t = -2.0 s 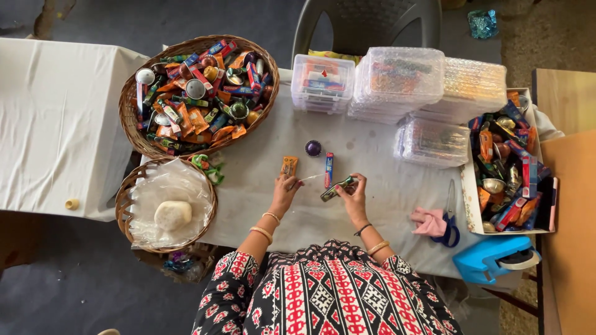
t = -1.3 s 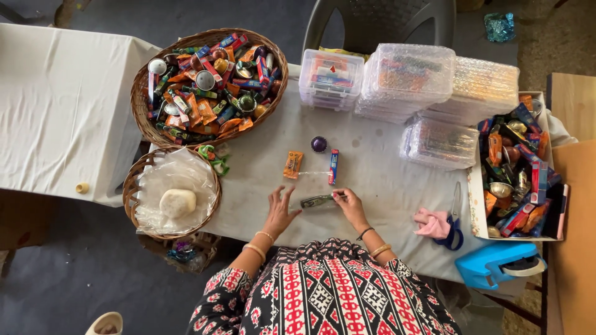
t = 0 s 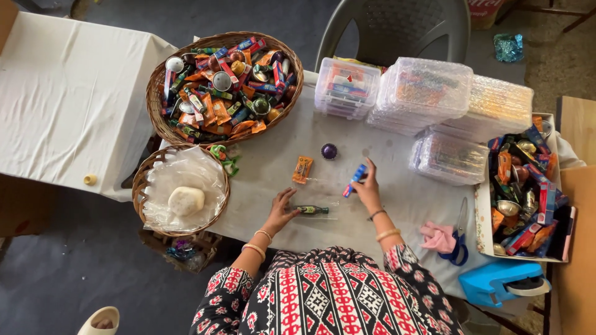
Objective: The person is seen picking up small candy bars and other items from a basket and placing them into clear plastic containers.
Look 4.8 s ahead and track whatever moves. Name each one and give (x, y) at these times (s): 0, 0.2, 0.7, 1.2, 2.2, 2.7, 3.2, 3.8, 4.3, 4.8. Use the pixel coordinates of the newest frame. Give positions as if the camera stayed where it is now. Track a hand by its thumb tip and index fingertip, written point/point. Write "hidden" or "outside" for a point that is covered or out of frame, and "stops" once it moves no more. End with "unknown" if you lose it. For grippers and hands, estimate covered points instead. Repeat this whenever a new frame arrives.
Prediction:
blue and red candy bar: (355, 181) (361, 195) (358, 193) (323, 200) (318, 200) (322, 193) stops
orange candy packet: (303, 169) (303, 169) (303, 169) (303, 169) (303, 169) (303, 169) (307, 164) (341, 194) (359, 188) (358, 192)
small clear plastic bag: (319, 199) (321, 198) (319, 199) (317, 197) (318, 197) (324, 191) (330, 192) (330, 192) (325, 189) (324, 189)
left hand: (299, 212)/(296, 189) (300, 211)/(297, 189) (299, 212)/(296, 189) (299, 213)/(296, 189) (299, 213)/(296, 189) (309, 201)/(305, 180) (306, 171)/(299, 165) (333, 197)/(334, 191) (312, 205)/(310, 176) (311, 207)/(307, 175)
right hand: (351, 183)/(366, 159) (362, 194)/(373, 181) (365, 190)/(375, 183) (340, 199)/(338, 191) (334, 199)/(335, 196) (343, 194)/(343, 181) (369, 194)/(369, 188) (338, 198)/(339, 186) (368, 189)/(367, 185) (369, 187)/(369, 186)

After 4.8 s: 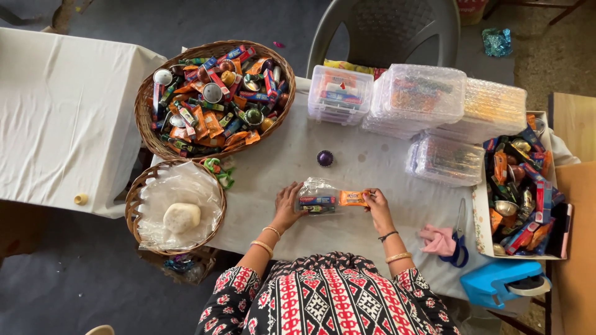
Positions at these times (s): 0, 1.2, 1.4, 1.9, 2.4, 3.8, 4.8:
dark green candy bar: (318, 209) (318, 209) (318, 209) (318, 209) (318, 209) (329, 199) (339, 191)
blue and red candy bar: (318, 200) (318, 200) (318, 200) (318, 200) (318, 200) (328, 190) (341, 184)
orange candy packet: (353, 198) (311, 184) (311, 184) (311, 184) (311, 184) (318, 177) (337, 172)
round purple capsule: (325, 158) (325, 158) (324, 160) (353, 191) (328, 187) (333, 177) (353, 174)
small clear plastic bag: (319, 196) (315, 196) (315, 196) (318, 196) (317, 194) (326, 186) (340, 181)
left hand: (307, 215)/(302, 183) (306, 216)/(298, 182) (305, 216)/(298, 182) (305, 215)/(299, 181) (305, 215)/(299, 181) (302, 222)/(297, 196) (303, 233)/(301, 208)
right hand: (364, 193)/(364, 191) (333, 162)/(330, 151) (325, 170)/(319, 157) (354, 190)/(353, 183) (333, 189)/(335, 183) (347, 172)/(353, 172) (385, 257)/(386, 255)

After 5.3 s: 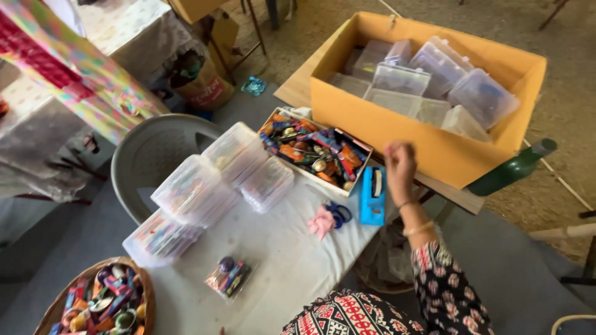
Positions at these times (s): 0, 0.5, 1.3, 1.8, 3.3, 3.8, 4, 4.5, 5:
clear hinged plastic container: (465, 126) (441, 114) (273, 220) (245, 253) (242, 261) (239, 258) (240, 256) (220, 269) (240, 256)
pink cloth: (321, 222) (321, 222) (321, 222) (314, 216) (260, 226) (264, 255) (264, 258) (251, 297) (244, 243)
right hand: (386, 147)/(388, 151) (430, 120)/(439, 100) (298, 249)/(287, 246) (316, 222)/(307, 215) (257, 223)/(249, 226) (268, 243)/(256, 252) (268, 245)/(260, 251) (253, 280)/(243, 259) (247, 241)/(239, 229)

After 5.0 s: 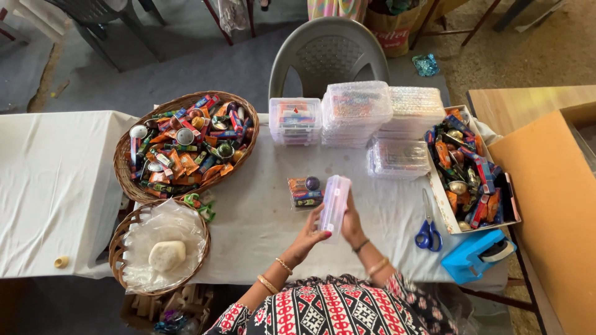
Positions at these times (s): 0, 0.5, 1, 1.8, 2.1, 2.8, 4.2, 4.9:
clear hinged plastic container: (334, 205) (340, 205) (327, 205) (315, 218) (318, 211) (324, 223) (295, 243) (289, 244)
pink cloth: (343, 197) (345, 210) (340, 216) hidden hidden hidden (374, 208) (377, 209)
left hand: (330, 233)/(325, 205) (311, 217)/(316, 201) (290, 209)/(304, 202) (287, 204)/(299, 204) (286, 199)/(297, 202) (296, 205)/(303, 209) (266, 224)/(275, 226) (269, 255)/(268, 234)
right hand: (345, 198)/(343, 182) (363, 206)/(343, 193) (353, 208)/(341, 203) (325, 222)/(320, 206) (308, 236)/(300, 227) (312, 225)/(309, 227) (374, 214)/(377, 200) (326, 182)/(330, 178)

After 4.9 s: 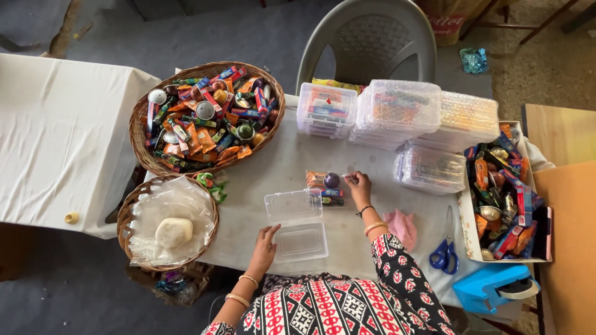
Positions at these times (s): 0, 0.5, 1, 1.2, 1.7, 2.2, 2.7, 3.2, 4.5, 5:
dark green candy bar: (329, 201) (347, 200) (386, 214) (361, 215) (327, 213) (333, 216) stops
blue and red candy bar: (329, 193) (350, 194) (388, 206) (361, 208) (328, 206) (335, 209) stops
orange candy packet: (316, 180) (346, 177) (385, 186) (352, 190) (322, 191) hidden hidden hidden hidden hidden
round purple capsule: (331, 181) (358, 183) (389, 195) (361, 197) (335, 196) stops
small clear plastic bag: (325, 189) (353, 187) (390, 201) (363, 203) (330, 203) (332, 204) (333, 205) (330, 206) (340, 205) (341, 208)
clear hinged plastic container: (298, 237) (308, 227) (334, 199) stops
left hand: (276, 244)/(278, 224) (281, 235)/(287, 213) (311, 205)/(316, 186) (315, 216)/(312, 191) (316, 221)/(310, 188) (315, 214)/(327, 186) (315, 215)/(324, 191) (315, 212)/(325, 190) (325, 215)/(335, 191) (332, 220)/(339, 191)
right hand: (344, 178)/(349, 175) (373, 182)/(376, 180) (403, 199)/(404, 195) (377, 197)/(377, 193) (350, 191)/(350, 189) (350, 195)/(351, 185) (349, 202)/(339, 188) (335, 204)/(331, 189) (350, 213)/(350, 196) (354, 214)/(353, 194)

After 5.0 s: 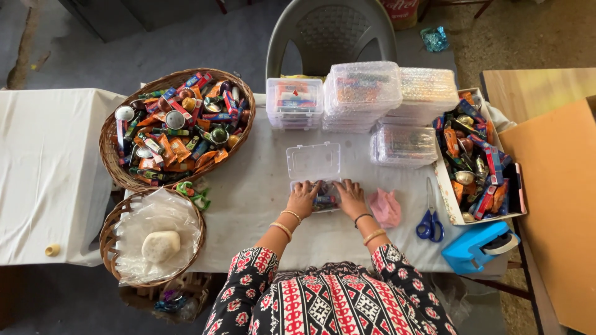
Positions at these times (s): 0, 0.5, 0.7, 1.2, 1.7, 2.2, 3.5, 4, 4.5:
left hand: (318, 210)/(321, 181) (319, 211)/(321, 181) (316, 212)/(320, 181) (313, 198)/(312, 172) (300, 178)/(292, 160) (307, 216)/(309, 198) (301, 215)/(302, 204) stops
right hand: (339, 201)/(335, 182) (332, 205)/(334, 189) (334, 205)/(337, 189) (341, 203)/(337, 193) (332, 209)/(334, 194) (340, 207)/(342, 194) (335, 213)/(340, 195) stops

